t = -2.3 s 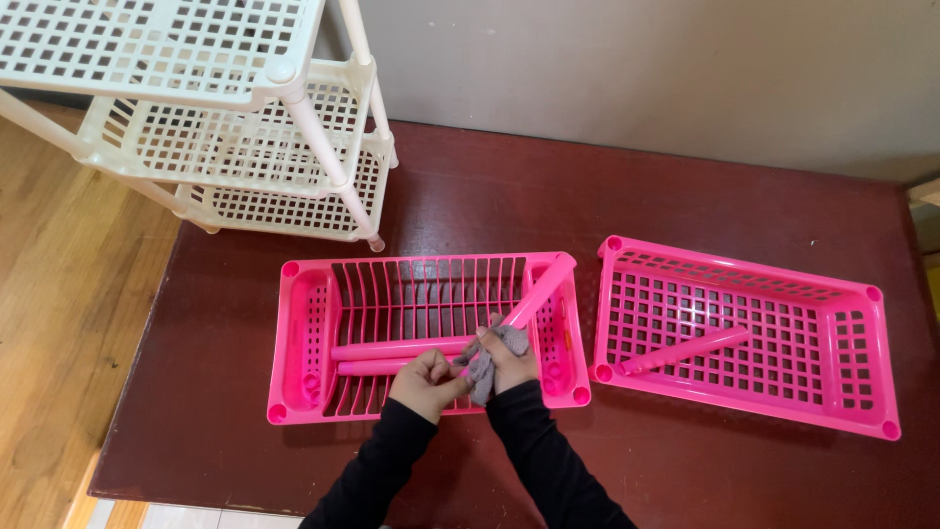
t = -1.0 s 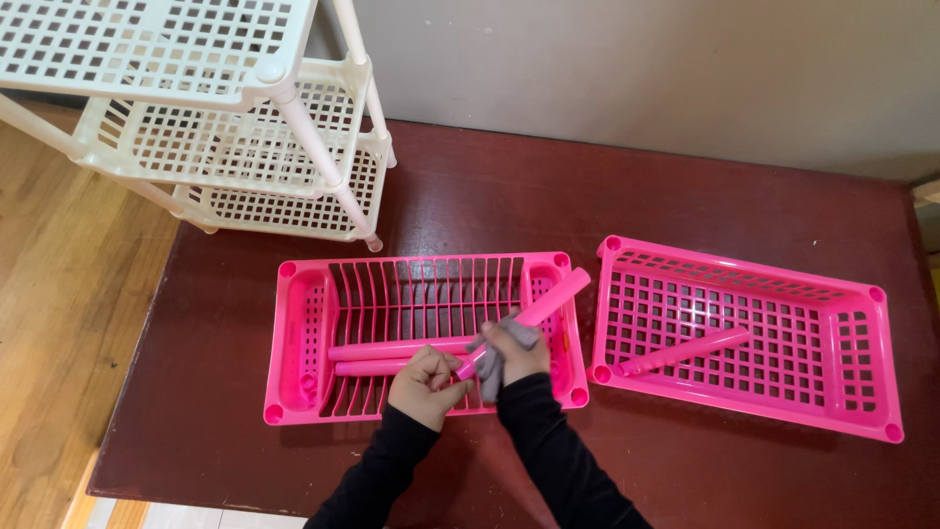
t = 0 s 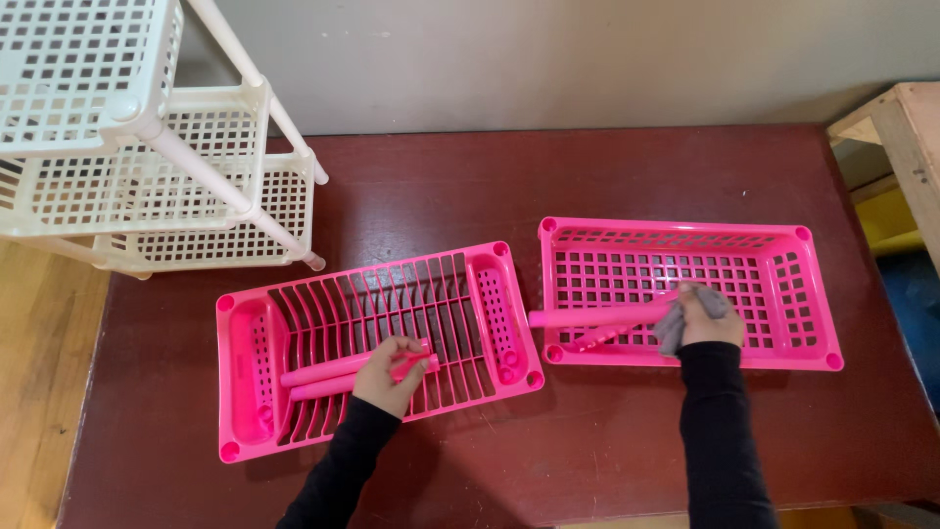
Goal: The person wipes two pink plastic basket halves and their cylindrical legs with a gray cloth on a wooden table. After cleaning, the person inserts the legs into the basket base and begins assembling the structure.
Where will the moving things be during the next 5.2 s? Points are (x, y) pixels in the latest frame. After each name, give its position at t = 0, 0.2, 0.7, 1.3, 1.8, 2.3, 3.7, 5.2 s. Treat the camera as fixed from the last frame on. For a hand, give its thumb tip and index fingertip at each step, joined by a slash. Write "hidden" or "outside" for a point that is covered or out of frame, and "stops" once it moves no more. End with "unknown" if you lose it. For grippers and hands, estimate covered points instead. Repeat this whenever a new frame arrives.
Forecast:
gray cloth: (687, 313) (714, 330) (708, 313) (501, 324) (522, 312) (520, 310) (496, 321) (524, 303)
pink cylindrical leg: (605, 314) (641, 305) (630, 287) (621, 252) stops
pink cylindrical leg: (350, 364) (358, 361) (363, 358) (473, 330) (505, 324) (503, 321) (489, 314) (489, 331)
left hand: (425, 364)/(416, 352) (390, 366)/(388, 346) (352, 373)/(356, 349) (453, 362)/(451, 337) (464, 379)/(461, 355) (461, 379)/(458, 363) (450, 378)/(439, 374) (434, 374)/(436, 375)
right hand: (683, 290)/(681, 292) (722, 300)/(726, 298) (701, 298)/(749, 288) (514, 311)/(509, 305) (520, 295)/(517, 291) (517, 288)/(512, 283) (482, 306)/(491, 300) (510, 292)/(521, 286)

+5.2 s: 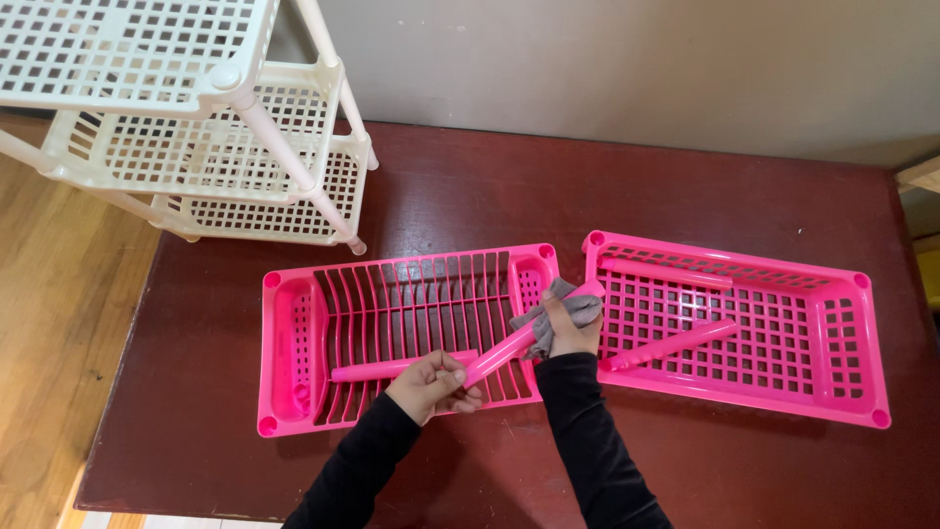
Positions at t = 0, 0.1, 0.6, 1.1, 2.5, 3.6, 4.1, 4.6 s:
gray cloth: (558, 313) (532, 330) (570, 314) (575, 314) (495, 355) (490, 362) (523, 348) (481, 349)
pink cylindrical leg: (526, 336) (531, 327) (529, 337) (528, 340) (518, 331) (515, 334) (506, 351) (503, 332)
left hand: (461, 373)/(462, 374) (467, 373)/(463, 370) (467, 386)/(456, 377) (469, 388)/(455, 379) (465, 393)/(450, 377) (460, 396)/(449, 383) (438, 388)/(431, 372) (431, 386)/(437, 380)
right hand: (546, 300)/(557, 295) (515, 318)/(536, 310) (557, 297)/(571, 296) (567, 296)/(584, 293) (484, 338)/(521, 323) (473, 344)/(526, 326) (508, 331)/(532, 329) (467, 333)/(499, 324)

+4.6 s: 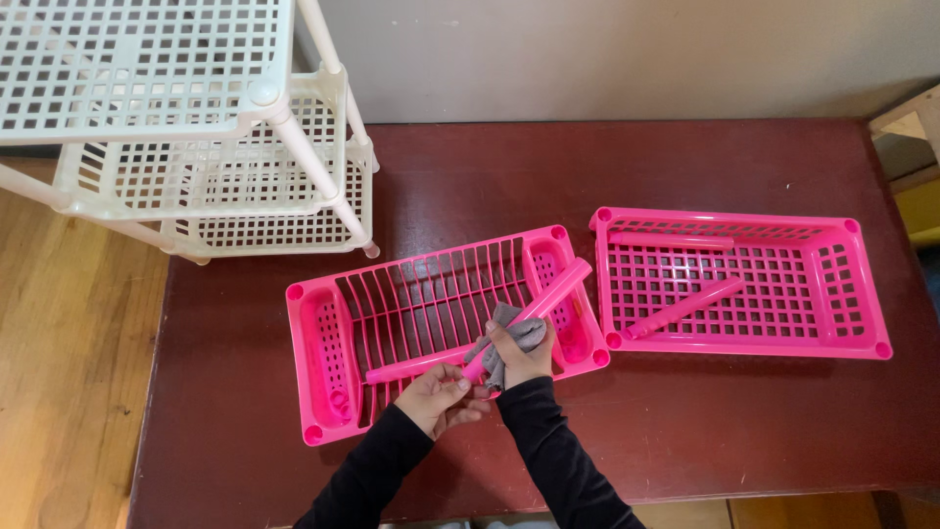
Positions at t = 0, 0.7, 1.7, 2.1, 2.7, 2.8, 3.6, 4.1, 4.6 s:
gray cloth: (507, 339) (498, 324) (501, 319) (478, 342) (508, 323) (549, 307) (512, 333) (532, 315) (538, 312)
pink cylindrical leg: (526, 320) (502, 317) (501, 316) (504, 311) (503, 325) (503, 342) (512, 331) stops
left hand: (462, 382)/(467, 375) (445, 378)/(434, 372) (441, 368)/(436, 369) (452, 385)/(437, 376) (445, 366)/(443, 367) (444, 375)/(443, 375) (453, 375)/(459, 361) (453, 372)/(457, 356) (461, 380)/(462, 361)
right hand: (492, 326)/(520, 313) (480, 317)/(506, 300) (487, 302)/(499, 291) (463, 326)/(499, 307) (486, 314)/(535, 289) (534, 290)/(567, 281) (493, 321)/(530, 309) (516, 306)/(559, 300) (538, 290)/(534, 287)

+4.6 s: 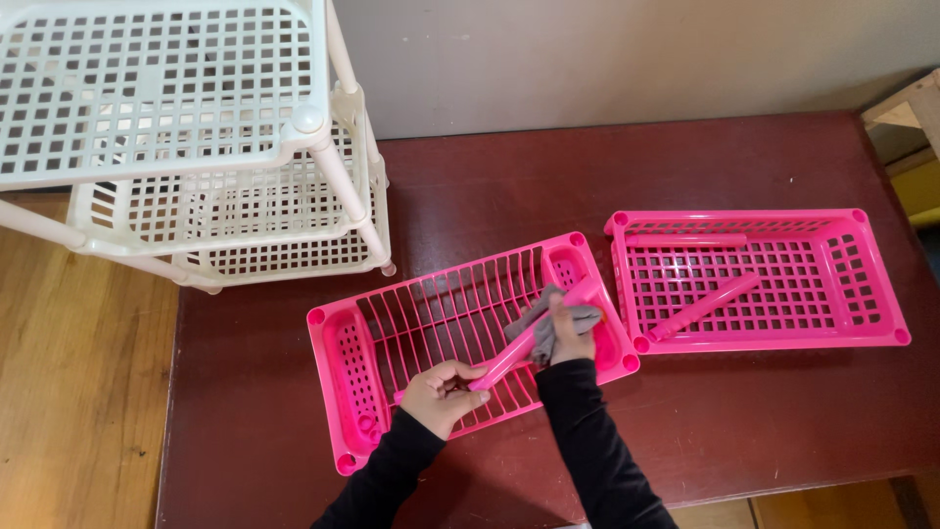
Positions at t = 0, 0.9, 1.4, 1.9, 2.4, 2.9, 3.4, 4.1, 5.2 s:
gray cloth: (555, 322) (478, 366) (489, 339) (496, 334) (498, 331) (476, 364) (478, 352) (455, 364) (451, 371)
pink cylindrical leg: (533, 336) (501, 339) (490, 332) (490, 336) (488, 338) (487, 350) (484, 347) (481, 347) (487, 355)
left hand: (485, 395)/(484, 375) (452, 386)/(454, 364) (449, 385)/(447, 363) (452, 391)/(438, 369) (449, 392)/(433, 375) (436, 392)/(419, 400) (430, 386)/(421, 382) (429, 385)/(424, 369) (427, 397)/(421, 368)
right hand: (555, 300)/(549, 296) (484, 401)/(462, 355) (501, 379)/(481, 332) (506, 372)/(481, 331) (506, 362)/(481, 327) (476, 409)/(460, 360) (482, 393)/(464, 349) (461, 406)/(447, 356) (455, 403)/(436, 362)

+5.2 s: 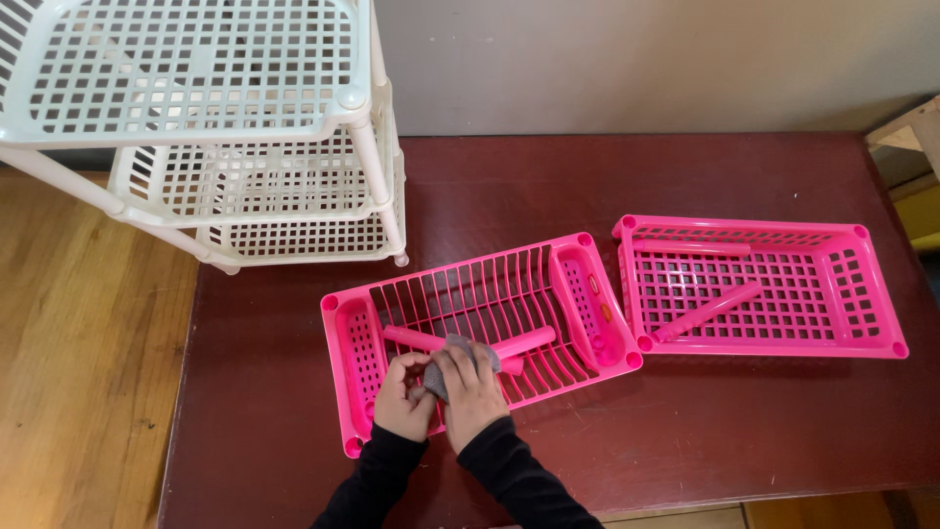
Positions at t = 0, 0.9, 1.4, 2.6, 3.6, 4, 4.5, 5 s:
gray cloth: (457, 364) (505, 350) (520, 353) (510, 352) (517, 358) (583, 345) (762, 332) (776, 329)
pink cylindrical leg: (492, 351) (486, 360) (493, 365) (484, 362) (493, 368) (538, 352) (702, 338) (732, 323)
left hand: (431, 391)/(427, 361) (441, 380)/(444, 366) (442, 389)/(438, 374) (432, 376)/(430, 363) (441, 388)/(433, 377) (457, 363)/(448, 355) (621, 362)/(612, 347) (628, 340)/(639, 320)
right hand: (459, 396)/(442, 355) (508, 365)/(497, 334) (523, 368)/(514, 329) (514, 370)/(501, 330) (517, 373)/(509, 342) (580, 361)/(584, 324) (754, 333)/(771, 313) (762, 332)/(779, 310)

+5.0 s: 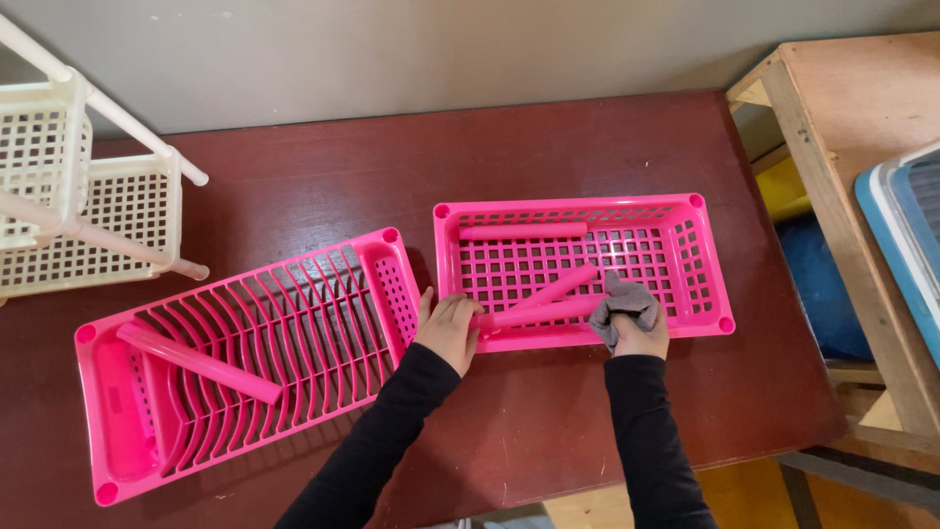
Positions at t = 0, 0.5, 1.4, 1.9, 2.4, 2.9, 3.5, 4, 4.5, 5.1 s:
gray cloth: (624, 307) (549, 305) (309, 363) (293, 347) (360, 346) (295, 339) (335, 317) (309, 327) (327, 317) (335, 316)
pink cylindrical leg: (546, 312) (506, 332) stops
pink cylindrical leg: (198, 363) (198, 363) (235, 367) (230, 343) (306, 330) (258, 354) (274, 337) (257, 347) (269, 338) (266, 340)
left hand: (471, 331)/(477, 310) (364, 337)/(368, 312) (232, 388)/(235, 354) (200, 385)/(203, 338) (269, 384)/(268, 366) (256, 388)/(248, 371) (252, 382)/(241, 372) (255, 391)/(235, 380) (256, 384)/(240, 376) (260, 388)/(250, 362)
right hand: (612, 311)/(626, 286) (543, 310)/(556, 283) (311, 384)/(298, 343) (279, 364)/(283, 329) (356, 330)/(362, 323) (293, 346)/(300, 321) (336, 345)/(335, 294) (307, 353)/(293, 309) (335, 341)/(313, 297) (348, 330)/(321, 291)

